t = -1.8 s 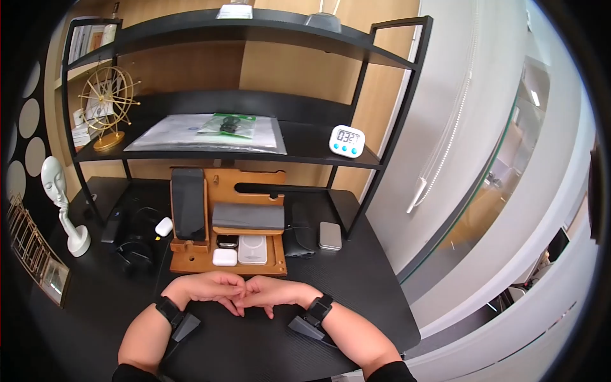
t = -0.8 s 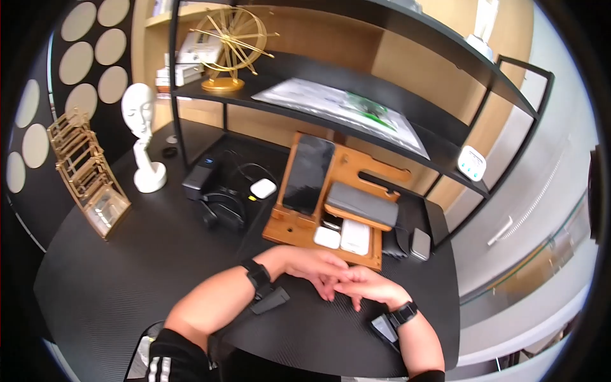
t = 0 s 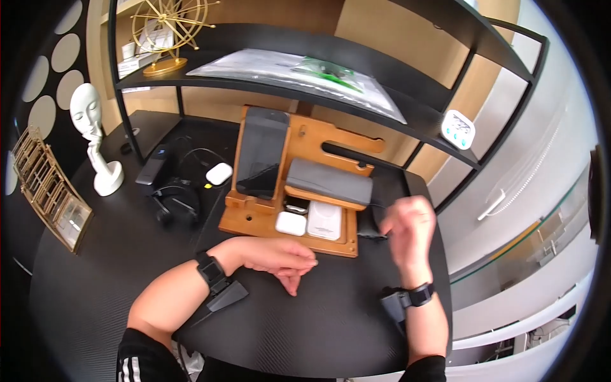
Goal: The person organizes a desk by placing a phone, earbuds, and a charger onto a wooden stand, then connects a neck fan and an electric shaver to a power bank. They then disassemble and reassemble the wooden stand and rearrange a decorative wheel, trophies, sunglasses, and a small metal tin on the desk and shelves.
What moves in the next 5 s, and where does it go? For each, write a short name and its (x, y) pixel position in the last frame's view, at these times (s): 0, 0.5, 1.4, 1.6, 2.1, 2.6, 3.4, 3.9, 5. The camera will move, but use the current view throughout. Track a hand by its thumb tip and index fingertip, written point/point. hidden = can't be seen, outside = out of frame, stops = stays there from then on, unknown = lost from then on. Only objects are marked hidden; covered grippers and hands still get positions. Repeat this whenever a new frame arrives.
silver tin base with dark foam insert: (401, 223) (399, 218) (393, 206) (331, 238) (319, 249) (323, 257) (325, 263) (329, 265) (317, 298)
silver tin lid: (403, 218) (401, 213) (395, 204) (336, 237) (323, 247) (328, 255) (332, 261) (336, 263) (346, 263)
left hand: (314, 262)/(299, 272) (315, 260)/(300, 275) (323, 262)/(329, 263) (328, 253)/(332, 244) (328, 250)/(331, 242) (332, 262)/(333, 254) (333, 276)/(336, 250) (336, 272)/(334, 256) (321, 270)/(333, 267)
right hand: (401, 216)/(404, 223) (398, 219)/(404, 205) (399, 217)/(404, 185) (343, 245)/(344, 208) (321, 268)/(319, 225) (329, 276)/(316, 226) (329, 287)/(316, 236) (334, 282)/(313, 237) (338, 252)/(324, 249)

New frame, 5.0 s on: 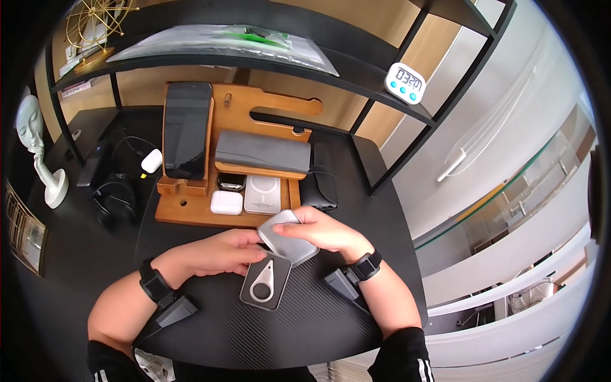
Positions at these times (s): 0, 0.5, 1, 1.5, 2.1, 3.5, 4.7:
silver tin base with dark foam insert: (265, 282) (264, 286) (269, 290) (275, 294) (276, 283) (289, 254) (392, 226)
silver tin lid: (288, 240) (316, 260) (322, 267) stops
silver teardrop-shaped loupe: (264, 283) (262, 287) (262, 295) (259, 297) hidden (354, 219) (354, 219)
left hand: (263, 251)/(278, 246) (264, 260)/(282, 247) (263, 259)/(278, 247) (260, 262)/(277, 248) (261, 258)/(278, 251) (258, 246)/(274, 231) (261, 246)/(277, 239)
right hand: (278, 229)/(265, 227) (308, 248)/(296, 234) (277, 306)/(269, 295) (276, 306)/(270, 295) (309, 269)/(314, 259) (298, 247)/(288, 228) (318, 201)/(327, 168)

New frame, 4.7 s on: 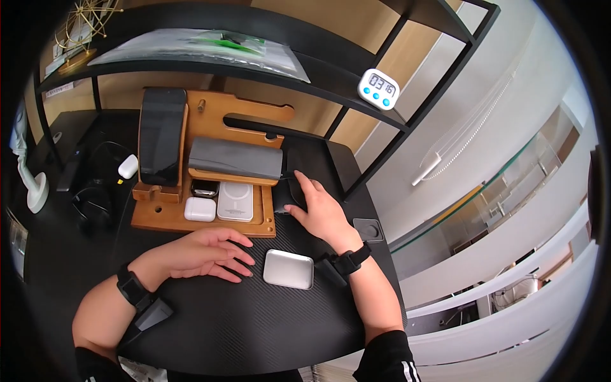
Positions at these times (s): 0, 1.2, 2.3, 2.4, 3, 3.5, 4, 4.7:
black leather glasses case: (289, 190) (248, 245) (237, 245) (238, 245) (233, 243) (240, 246) (242, 243) (245, 236)
left hand: (234, 252)/(249, 246) (233, 253)/(253, 243) (236, 269)/(251, 248) (236, 271)/(251, 249) (236, 271)/(251, 250) (235, 263)/(249, 250) (233, 265)/(249, 243) (229, 264)/(246, 243)
right hand: (291, 207)/(300, 174) (301, 257)/(278, 242) (250, 265)/(255, 247) (249, 267)/(254, 248) (242, 266)/(247, 251) (245, 254)/(253, 247) (267, 240)/(265, 234) (271, 249)/(269, 236)

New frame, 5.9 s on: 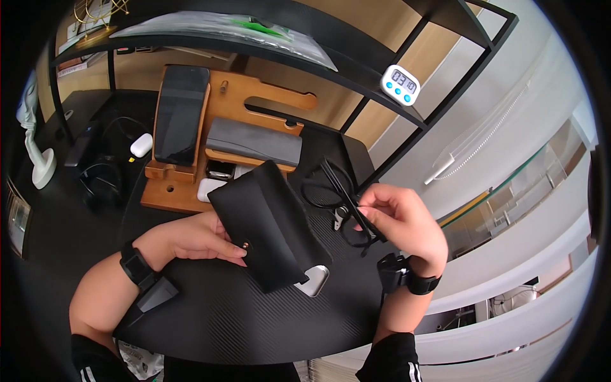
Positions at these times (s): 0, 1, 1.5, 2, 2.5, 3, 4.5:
black leather glasses case: (267, 226) (259, 227) (288, 221) (323, 160) stops
black-framed glasses: (342, 202) (344, 239) stops
left hand: (243, 254)/(262, 229) (242, 253)/(259, 229) (245, 250)/(262, 239) (248, 241)/(260, 247) (251, 241)/(262, 248) (254, 248)/(265, 254) (204, 231)/(219, 229)
right hand: (361, 212)/(363, 213) (341, 250)/(346, 213) (343, 222)/(326, 199) (357, 175)/(368, 162) (325, 205)/(338, 175) (240, 198)/(245, 155) (240, 194)/(251, 194)

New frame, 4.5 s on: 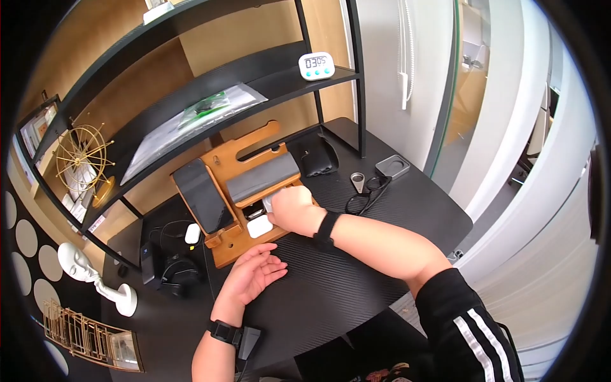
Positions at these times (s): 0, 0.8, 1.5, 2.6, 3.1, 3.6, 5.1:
white magnetic power bank: (270, 203) (275, 204) (411, 210) stops
white earbuds case: (260, 226) (260, 226) (260, 226) (260, 233) (254, 239) stops
left hand: (265, 253)/(275, 246) (264, 251)/(276, 246) (262, 254)/(269, 248) (234, 238)/(248, 247) (242, 240)/(255, 240) (246, 243)/(253, 238) (248, 243)/(249, 240)
right hand: (275, 216)/(284, 211) (285, 217)/(294, 204) (419, 226)/(421, 197) (259, 242)/(264, 224) (259, 245)/(248, 233) (262, 229)/(250, 225) (259, 227)/(251, 222)

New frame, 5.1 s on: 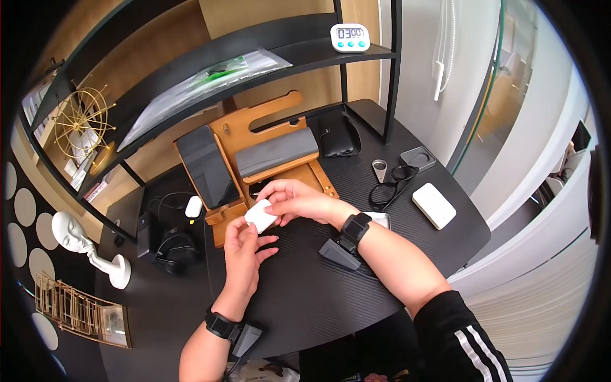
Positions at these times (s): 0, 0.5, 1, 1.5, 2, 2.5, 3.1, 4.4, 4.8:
white earbud: hidden hidden hidden hidden hidden hidden (247, 216) (252, 226) (256, 230)

